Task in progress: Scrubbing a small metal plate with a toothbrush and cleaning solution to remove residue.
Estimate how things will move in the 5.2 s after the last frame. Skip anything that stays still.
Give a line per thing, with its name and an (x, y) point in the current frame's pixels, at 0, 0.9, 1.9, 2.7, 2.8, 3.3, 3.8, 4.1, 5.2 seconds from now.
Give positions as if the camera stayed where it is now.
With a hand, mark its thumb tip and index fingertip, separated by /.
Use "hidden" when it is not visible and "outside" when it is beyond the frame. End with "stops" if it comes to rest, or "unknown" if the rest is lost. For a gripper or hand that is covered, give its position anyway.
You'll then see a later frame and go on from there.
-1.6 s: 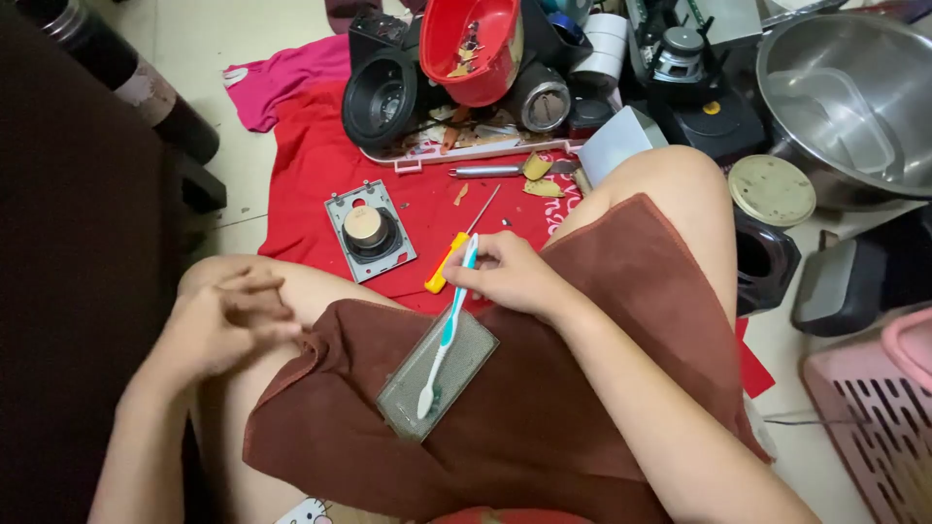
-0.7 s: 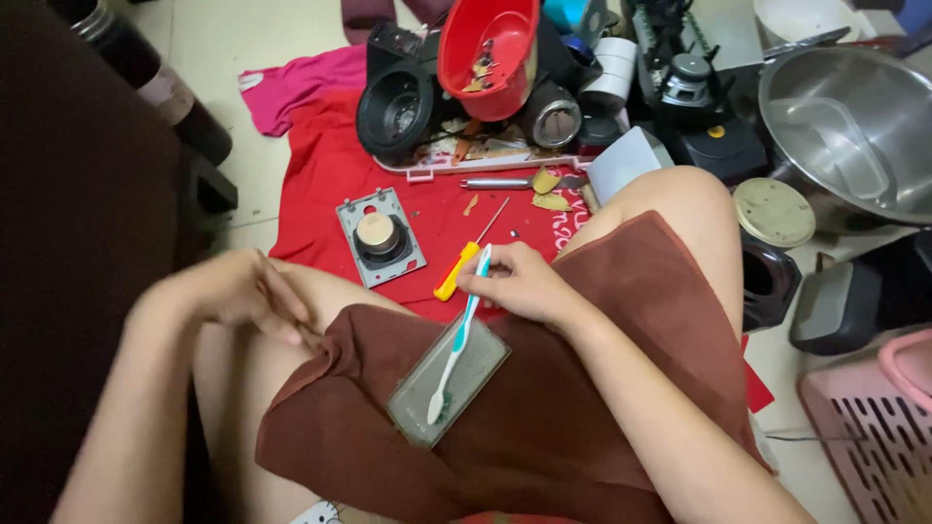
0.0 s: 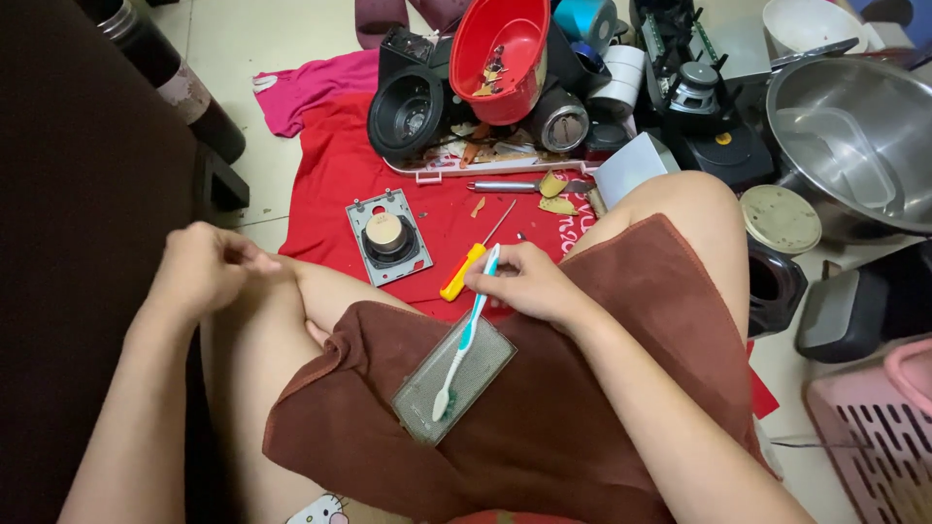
white and teal toothbrush: (469, 333) (470, 340) (461, 340) (465, 305) (465, 306) (465, 301) (475, 306) (475, 318) (519, 310)
rectangular metal mesh plate: (454, 378) (454, 378) (454, 378) (454, 378) (446, 373) (451, 366) (486, 364) (503, 386) (491, 379)
brown towel: (553, 402) (553, 402) (553, 402) (544, 393) (546, 392) (550, 387) (569, 386) (577, 394) (568, 398)
left hand: (267, 270)/(256, 267) (322, 198)/(295, 169) (317, 252)/(316, 252) (382, 370)/(349, 334) (406, 381)/(376, 362) (366, 307)/(368, 316) (424, 327)/(409, 344) (439, 324)/(436, 333) (437, 367)/(424, 341)
right hand: (475, 285)/(472, 284) (473, 287)/(474, 286) (461, 287)/(464, 286) (474, 264)/(481, 270) (476, 265)/(481, 273) (475, 261)/(478, 263) (479, 264)/(479, 265) (475, 269)/(476, 267) (530, 259)/(534, 253)

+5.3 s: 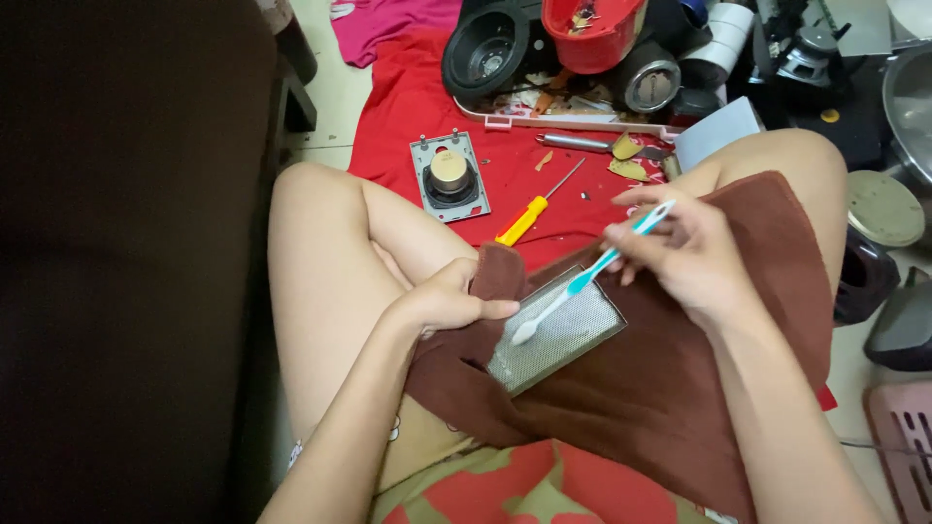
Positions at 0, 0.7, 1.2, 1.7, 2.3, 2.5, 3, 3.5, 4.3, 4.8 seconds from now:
white and teal toothbrush: (591, 274) (603, 248) (577, 267) (562, 274) (555, 282) (555, 276) (585, 235) (572, 237) (593, 225) (603, 218)
rectangular metal mesh plate: (555, 329) (521, 285) (517, 288) stops
left hand: (508, 301)/(493, 289) (500, 263)/(490, 265) (490, 249)/(486, 270) (491, 245)/(486, 269) (490, 242)/(485, 268) (490, 242)/(484, 267) (492, 242)/(485, 266) (491, 242)/(481, 266) (488, 243)/(482, 263) (491, 262)/(484, 267)
right hand: (612, 234)/(618, 202) (636, 201)/(661, 173) (603, 220)/(620, 194) (590, 232)/(600, 201) (586, 234)/(582, 233) (569, 255)/(572, 242) (580, 243)/(595, 225) (561, 262)/(584, 234) (580, 242)/(601, 222) (593, 233)/(605, 214)

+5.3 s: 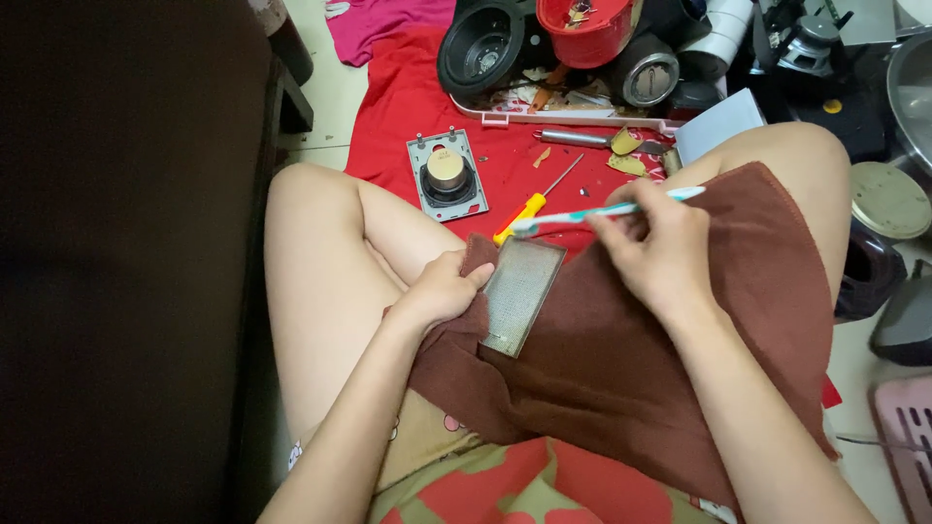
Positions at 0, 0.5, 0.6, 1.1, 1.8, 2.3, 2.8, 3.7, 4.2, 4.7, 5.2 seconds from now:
white and teal toothbrush: (609, 211) (594, 215) (607, 208) (585, 231) (599, 224) (621, 222) (601, 236) (578, 242) (606, 225) (571, 249) (641, 223)
right hand: (598, 225)/(607, 207) (587, 229)/(595, 212) (597, 219)/(608, 201) (579, 246)/(589, 229) (593, 235)/(602, 223) (614, 221)/(621, 221) (597, 230)/(606, 236) (568, 236)/(574, 236) (597, 215)/(605, 217) (562, 246)/(567, 244) (632, 209)/(640, 220)

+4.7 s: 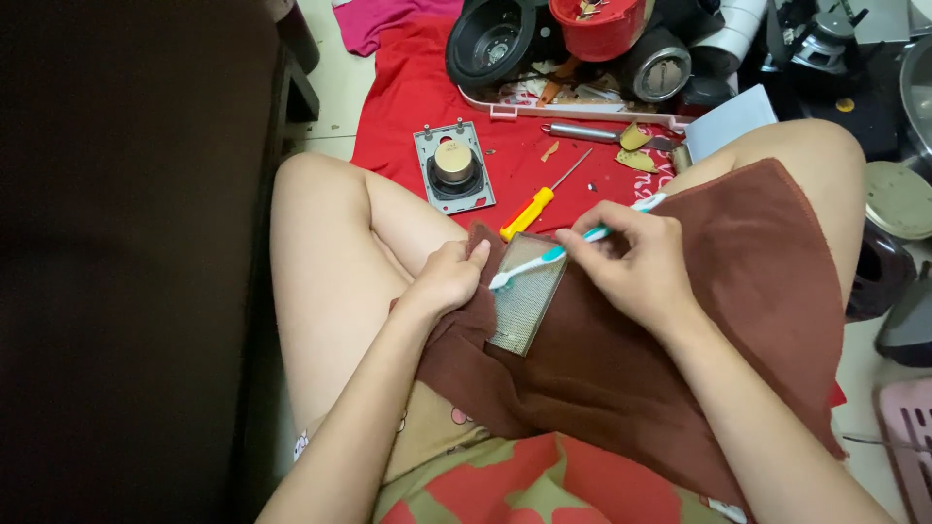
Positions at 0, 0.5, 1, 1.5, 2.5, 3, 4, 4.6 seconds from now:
white and teal toothbrush: (577, 243) (649, 218) (651, 216) (652, 213) (609, 216) (597, 226) (594, 259) (594, 241)
left hand: (487, 244)/(477, 257) (495, 263)/(489, 264) stops
right hand: (567, 240)/(572, 238) (640, 204)/(648, 215) (641, 206)/(648, 212) (639, 206)/(646, 209) (590, 223)/(597, 215) (581, 233)/(584, 226) (584, 257)/(588, 248) (580, 254)/(584, 253)

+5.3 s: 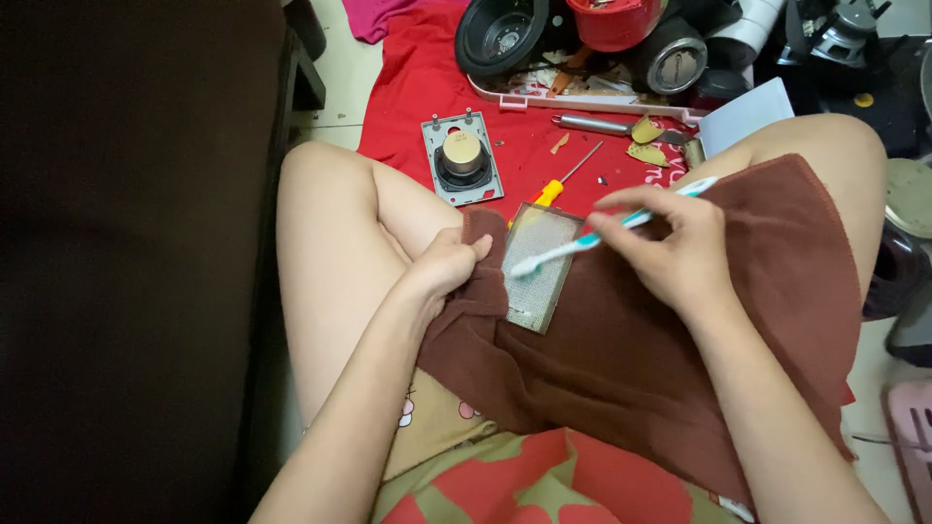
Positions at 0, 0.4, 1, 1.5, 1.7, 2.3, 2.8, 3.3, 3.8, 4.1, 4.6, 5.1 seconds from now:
white and teal toothbrush: (613, 229) (604, 235) (587, 237) (577, 237) (594, 220) (587, 222) (623, 198) (632, 193) (584, 220) (554, 248) (563, 247) (582, 224)
rectangular metal mesh plate: (536, 268) (540, 273) (536, 279) (537, 282) (539, 284) (540, 279) (543, 278) (543, 279) (541, 280) (540, 284) (535, 284) (515, 241)
left hand: (485, 233)/(485, 239) (495, 244)/(493, 253) (493, 248)/(495, 257) (495, 251)/(495, 260) (495, 252)/(496, 261) (482, 217)/(474, 235) (465, 209)/(484, 235) (468, 208)/(487, 243) (480, 202)/(477, 234) (494, 214)/(480, 239) (504, 258)/(497, 261) (481, 236)/(466, 235)
right hand: (595, 221)/(597, 204) (605, 216)/(670, 133) (594, 211)/(649, 140) (602, 206)/(632, 162) (628, 189)/(664, 161) (621, 195)/(652, 166) (663, 179)/(705, 156) (677, 174)/(717, 155) (613, 192)/(642, 165) (579, 221)/(592, 195) (598, 201)/(595, 205) (620, 183)/(617, 188)

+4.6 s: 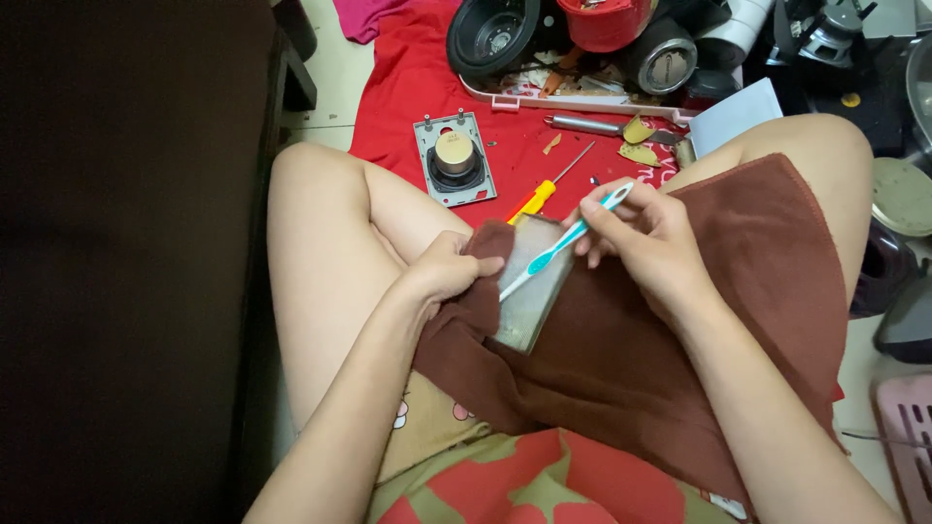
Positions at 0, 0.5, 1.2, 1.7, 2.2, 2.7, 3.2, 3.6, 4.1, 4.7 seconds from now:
white and teal toothbrush: (556, 247) (576, 225) (602, 235) (617, 222) (625, 228) (611, 244) (590, 255) (586, 257) (588, 239) (612, 236)
rectangular metal mesh plate: (529, 284) (509, 241) (506, 243) (513, 250) (518, 252) (525, 264) (534, 275) stops
left hand: (498, 258)/(490, 262) (475, 236)/(459, 235) (476, 241)/(471, 236) (473, 248)/(477, 243) (480, 248)/(479, 242) (490, 254)/(490, 251) (500, 260)/(500, 260) (501, 261)/(500, 260) (499, 255)/(494, 267) (503, 259)/(495, 266)
right hand: (591, 202)/(588, 206) (613, 183)/(611, 189) (644, 175)/(642, 190) (667, 161)/(662, 164) (680, 156)/(662, 159) (651, 161)/(632, 169) (621, 174)/(602, 172) (612, 178)/(600, 182) (626, 180)/(618, 181) (656, 158)/(641, 171)

